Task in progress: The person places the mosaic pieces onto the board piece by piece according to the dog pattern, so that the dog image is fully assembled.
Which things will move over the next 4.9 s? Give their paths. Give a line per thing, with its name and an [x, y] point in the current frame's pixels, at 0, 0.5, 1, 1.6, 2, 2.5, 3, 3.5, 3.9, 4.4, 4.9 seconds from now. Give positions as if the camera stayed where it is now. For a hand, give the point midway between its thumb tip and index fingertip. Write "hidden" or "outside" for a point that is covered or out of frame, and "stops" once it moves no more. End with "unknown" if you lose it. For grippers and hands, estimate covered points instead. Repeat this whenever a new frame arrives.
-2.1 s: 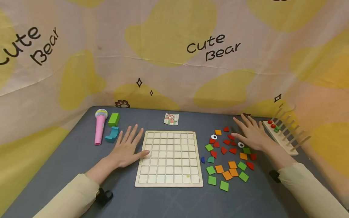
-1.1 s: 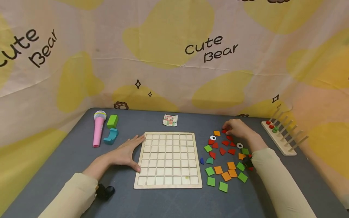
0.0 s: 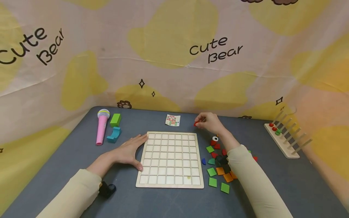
red quarter-circle tile: [196, 124] [171, 128] [158, 134] stops
right hand: [194, 124] [168, 127] [156, 132] [156, 135] [156, 135] [156, 136] [157, 133] [180, 126] [200, 125] [212, 131] [216, 134]

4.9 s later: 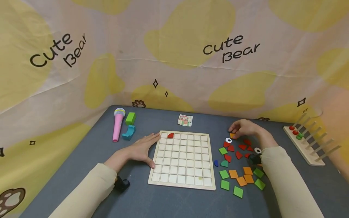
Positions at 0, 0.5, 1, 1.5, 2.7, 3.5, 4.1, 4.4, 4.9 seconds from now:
orange square tile: [233, 136] [233, 135] [231, 134] [210, 130] [177, 135] stops
right hand: [230, 136] [230, 137] [228, 132] [207, 128] [175, 133] [175, 135] [175, 133] [192, 126] [220, 126]

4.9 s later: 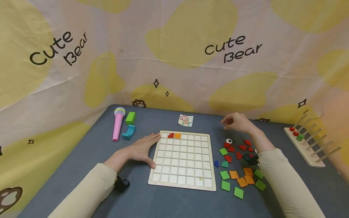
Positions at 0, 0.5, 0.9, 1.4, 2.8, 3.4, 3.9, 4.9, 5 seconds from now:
red quarter-circle tile: [226, 145] [226, 145] [226, 145] [227, 145] [209, 136] [187, 131] [185, 134] stops
right hand: [221, 126] [224, 141] [224, 144] [225, 145] [207, 137] [185, 134] [182, 134] stops

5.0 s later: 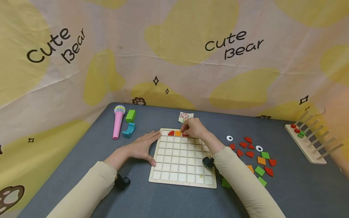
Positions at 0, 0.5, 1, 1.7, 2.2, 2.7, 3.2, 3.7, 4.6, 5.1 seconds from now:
red quarter-circle tile: [248, 140] [248, 140] [248, 140] [248, 140] [248, 140] [248, 140] [248, 139] [249, 138] [219, 123] [190, 127]
right hand: [180, 133] [180, 134] [180, 135] [192, 128] [214, 129] [238, 135] [245, 140] [246, 139] [216, 121] [187, 126]

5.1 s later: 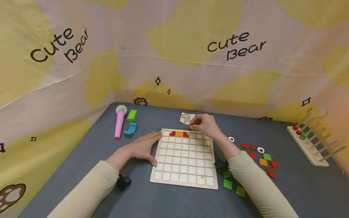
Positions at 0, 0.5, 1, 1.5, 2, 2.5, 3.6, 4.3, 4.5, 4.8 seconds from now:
red quarter-circle tile: [191, 128] [174, 130] [166, 138] stops
right hand: [188, 127] [171, 130] [163, 136] [164, 137] [163, 138] [162, 138] [186, 132] [223, 147] [224, 149] [224, 150]

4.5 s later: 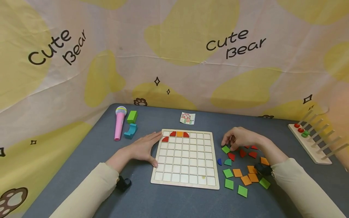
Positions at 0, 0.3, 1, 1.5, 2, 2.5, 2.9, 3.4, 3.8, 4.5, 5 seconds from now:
green square tile: [226, 150] [226, 149] [226, 148] [218, 144] [195, 137] [174, 138] [165, 142] [164, 144] stops
right hand: [225, 148] [225, 150] [224, 149] [215, 144] [192, 137] [172, 136] [164, 140] [162, 142] [162, 143] [162, 144] [173, 135]

